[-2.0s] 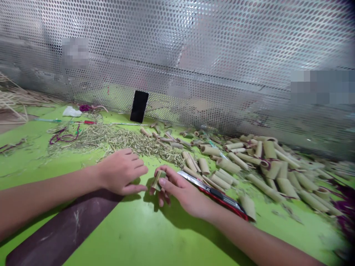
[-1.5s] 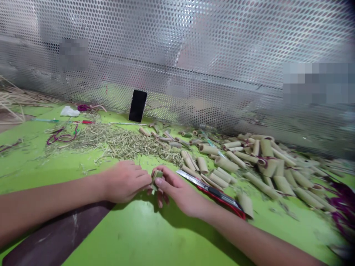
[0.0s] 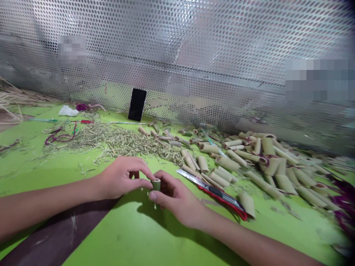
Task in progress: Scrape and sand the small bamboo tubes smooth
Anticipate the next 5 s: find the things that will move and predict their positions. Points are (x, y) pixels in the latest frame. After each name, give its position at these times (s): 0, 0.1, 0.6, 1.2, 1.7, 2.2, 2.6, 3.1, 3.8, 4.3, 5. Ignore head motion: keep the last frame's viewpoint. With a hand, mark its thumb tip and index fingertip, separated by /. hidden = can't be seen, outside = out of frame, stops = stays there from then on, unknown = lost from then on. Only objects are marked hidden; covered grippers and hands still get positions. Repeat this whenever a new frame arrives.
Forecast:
small bamboo tube: (156, 186) (155, 185) (154, 188) (154, 186) (153, 191) (153, 187) (156, 182) (153, 190) (153, 189) (158, 177) (154, 186)
left hand: (152, 183)/(153, 182) (152, 183)/(152, 182) (150, 182)/(147, 187) (148, 175)/(146, 179) (148, 178)/(148, 182) (145, 172)/(142, 179) (130, 147)/(133, 144) (151, 179)/(151, 181) (147, 176)/(147, 181) (135, 150)/(135, 152) (151, 177)/(152, 179)
right hand: (144, 193)/(149, 190) (144, 194)/(148, 190) (142, 197)/(147, 194) (149, 184)/(148, 187) (146, 190)/(146, 192) (149, 182)/(148, 186) (153, 178)/(150, 183) (147, 187)/(147, 188) (146, 185)/(146, 188) (156, 174)/(154, 177) (149, 184)/(149, 187)

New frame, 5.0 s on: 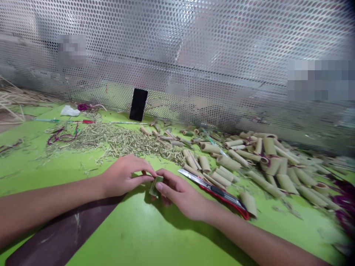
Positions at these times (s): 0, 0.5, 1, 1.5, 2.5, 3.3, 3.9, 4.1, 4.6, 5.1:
small bamboo tube: (156, 185) (155, 192) (156, 183) (159, 179) (158, 180) (157, 179) (156, 180) (157, 182) stops
left hand: (154, 177)/(155, 179) (152, 178)/(150, 183) (148, 171)/(146, 178) (137, 156)/(139, 152) (155, 183)/(148, 187) (151, 184)/(144, 190) (145, 184)/(141, 190) (136, 166)/(131, 172) (145, 176)/(142, 169) (153, 186)/(146, 188)
right hand: (153, 184)/(151, 187) (149, 189)/(150, 192) (154, 179)/(152, 185) (158, 175)/(153, 181) (156, 176)/(153, 184) (152, 175)/(154, 182) (151, 175)/(154, 182) (151, 176)/(153, 184) (157, 174)/(154, 179) (158, 176)/(155, 186)

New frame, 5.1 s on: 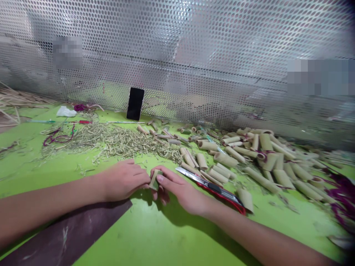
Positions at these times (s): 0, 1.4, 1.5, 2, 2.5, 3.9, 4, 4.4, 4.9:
small bamboo tube: (156, 180) (158, 180) (158, 180) (157, 182) (157, 180) (157, 184) (157, 184) (156, 187) (155, 190)
left hand: (150, 184)/(143, 186) (133, 159)/(128, 162) (136, 164)/(133, 165) (154, 190)/(143, 189) (151, 186)/(145, 190) (151, 177)/(156, 177) (152, 177)/(155, 177) (152, 179)/(153, 180) (150, 177)/(149, 181)
right hand: (154, 175)/(152, 184) (154, 176)/(150, 181) (153, 176)/(150, 180) (149, 179)/(151, 185) (150, 177)/(151, 182) (150, 182)/(150, 181) (150, 183)/(150, 181) (151, 188)/(149, 182) (151, 190)/(148, 182)

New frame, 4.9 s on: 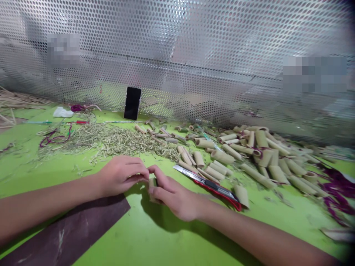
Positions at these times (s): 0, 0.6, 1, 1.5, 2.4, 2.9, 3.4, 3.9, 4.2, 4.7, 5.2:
small bamboo tube: (153, 188) (152, 183) (152, 183) (158, 173) (151, 185) (151, 184) (155, 184) (155, 184) (155, 178) (153, 179) (149, 184)
left hand: (147, 176)/(146, 180) (144, 174)/(145, 179) (144, 173)/(144, 180) (134, 157)/(134, 161) (149, 171)/(147, 176) (149, 174)/(148, 178) (146, 177)/(147, 177) (147, 175)/(146, 178) (142, 166)/(141, 171) (143, 170)/(142, 171) (148, 176)/(146, 178)
right hand: (149, 188)/(145, 181) (147, 183)/(146, 181) (146, 181)/(145, 178) (154, 170)/(152, 168) (145, 184)/(144, 177) (146, 183)/(145, 178) (152, 179)/(148, 182) (151, 179)/(149, 182) (152, 173)/(148, 176) (150, 177)/(144, 173) (145, 184)/(142, 181)

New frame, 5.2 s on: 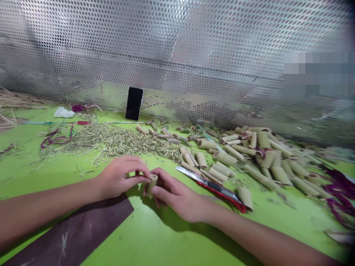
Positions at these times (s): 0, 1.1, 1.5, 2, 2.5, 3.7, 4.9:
left hand: (151, 177)/(149, 180) (147, 174)/(145, 180) (147, 173)/(149, 171) (150, 180)/(149, 179) (150, 175)/(148, 176) (145, 178)/(147, 181) (143, 175)/(149, 175)
right hand: (148, 186)/(145, 183) (146, 186)/(144, 186) (150, 182)/(148, 184) (147, 189)/(146, 187) (143, 184)/(146, 184) (148, 184)/(144, 184) (152, 176)/(149, 182)

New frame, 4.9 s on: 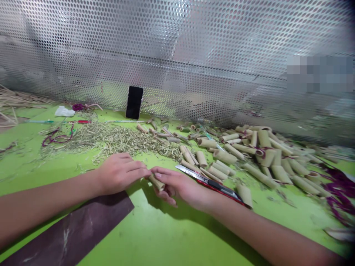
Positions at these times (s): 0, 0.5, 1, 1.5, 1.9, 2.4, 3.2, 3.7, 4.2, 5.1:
small bamboo tube: (157, 182) (157, 179) (157, 173) (156, 172) (155, 172) (155, 175) (155, 180) (153, 179) (154, 179) (154, 184)
left hand: (143, 174)/(149, 174) (146, 175)/(147, 172) (152, 180)/(152, 169) (145, 171)/(149, 172) (146, 172)/(147, 173) (143, 166)/(144, 167) (146, 181)/(146, 184) (141, 177)/(139, 183) (149, 180)/(143, 184) (151, 182)/(152, 178)
right hand: (152, 174)/(149, 181) (152, 171)/(153, 180) (155, 167)/(151, 171) (156, 168)/(152, 174) (154, 167)/(152, 175) (153, 170)/(151, 177) (152, 174)/(151, 181) (150, 176)/(150, 180) (146, 184)/(148, 180) (144, 198)/(147, 188)

